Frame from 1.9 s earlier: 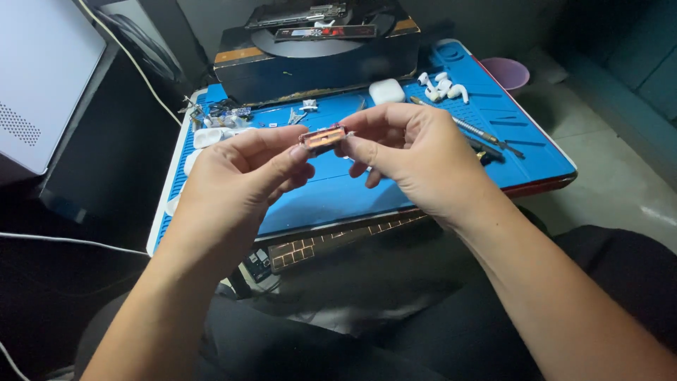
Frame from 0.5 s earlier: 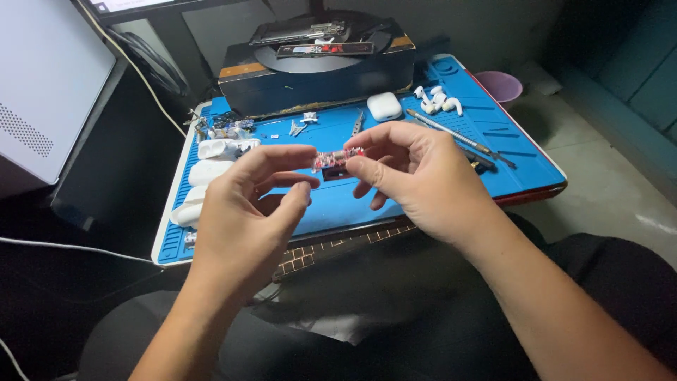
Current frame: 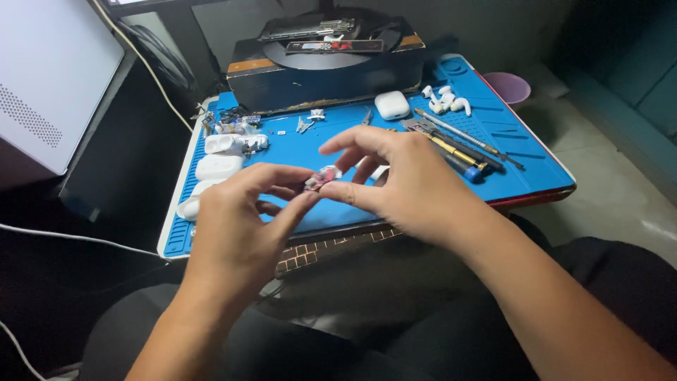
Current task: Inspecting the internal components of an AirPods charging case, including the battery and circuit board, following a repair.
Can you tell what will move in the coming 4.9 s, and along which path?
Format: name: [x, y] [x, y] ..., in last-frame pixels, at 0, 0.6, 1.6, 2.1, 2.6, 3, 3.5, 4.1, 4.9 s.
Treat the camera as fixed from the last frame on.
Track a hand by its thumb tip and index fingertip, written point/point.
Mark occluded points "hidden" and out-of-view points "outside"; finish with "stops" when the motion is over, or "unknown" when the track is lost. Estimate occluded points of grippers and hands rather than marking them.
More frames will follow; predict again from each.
battery and circuit board assembly: [323, 179] [229, 185] [224, 200] [226, 198] [230, 194] [266, 183] [336, 193] [328, 186] [330, 170]
white plastic inner case frame: [252, 143] [252, 143] [243, 143] [246, 137] [248, 141] [301, 130] [355, 145] [367, 161] [408, 191]
hollow white charging case shell: [230, 144] [230, 144] [230, 144] [231, 137] [239, 139] [247, 137] stops
left hand: [320, 197]/[319, 179] [234, 202]/[224, 184] [234, 216]/[217, 192] [233, 215]/[219, 194] [235, 214]/[222, 194] [268, 198]/[262, 185] [326, 182]/[324, 165] [222, 126]/[220, 131] [333, 179]/[328, 172]
right hand: [322, 193]/[320, 161] [260, 159]/[267, 126] [258, 151]/[262, 135] [254, 118]/[254, 123] [264, 118]/[247, 131] [325, 137]/[312, 104] [367, 158]/[351, 114] [375, 170]/[363, 131] [379, 157]/[367, 159]

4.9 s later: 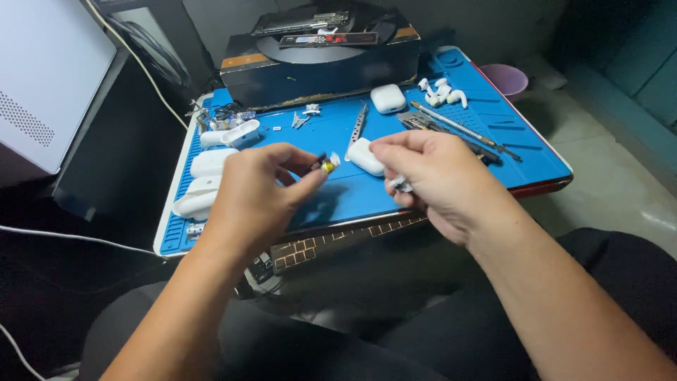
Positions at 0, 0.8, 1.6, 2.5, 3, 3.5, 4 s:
battery and circuit board assembly: [325, 164] [314, 142] [322, 145] [320, 142] [323, 159] [297, 153] [282, 150]
white plastic inner case frame: [401, 183] [369, 186] [371, 170] [364, 171] [366, 171] [364, 166] [366, 144]
left hand: [328, 173]/[323, 166] [314, 159]/[302, 134] [325, 163]/[304, 134] [322, 155]/[312, 135] [304, 165]/[304, 159] [278, 160]/[278, 151] [263, 159]/[277, 147]
right hand: [373, 150]/[362, 152] [332, 142]/[314, 147] [330, 152]/[325, 122] [326, 148]/[326, 123] [328, 164]/[328, 118] [345, 180]/[339, 119] [382, 130]/[358, 137]

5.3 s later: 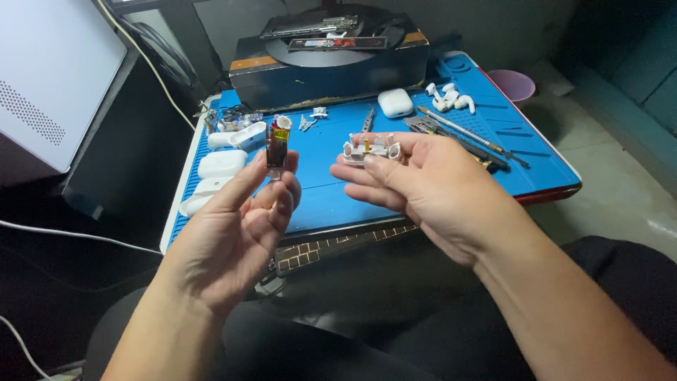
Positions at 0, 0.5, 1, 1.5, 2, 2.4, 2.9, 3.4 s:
battery and circuit board assembly: [277, 146] [315, 155] [321, 167] [325, 175] [326, 166] [333, 169] [316, 159] [304, 154]
white plastic inner case frame: [371, 150] [358, 173] [351, 174] [353, 174] [357, 165] [353, 177] [351, 182] [360, 176]
left hand: [263, 157]/[284, 148] [292, 166]/[289, 155] [301, 177]/[299, 164] [307, 187]/[311, 173] [309, 179]/[308, 158] [318, 184]/[320, 153] [297, 169]/[312, 142] [289, 174]/[303, 150]
right hand: [363, 161]/[351, 141] [334, 207]/[347, 199] [321, 212]/[389, 199] [318, 214]/[387, 204] [327, 189]/[326, 184] [336, 174]/[321, 185] [362, 152]/[339, 212] [361, 149]/[342, 174]

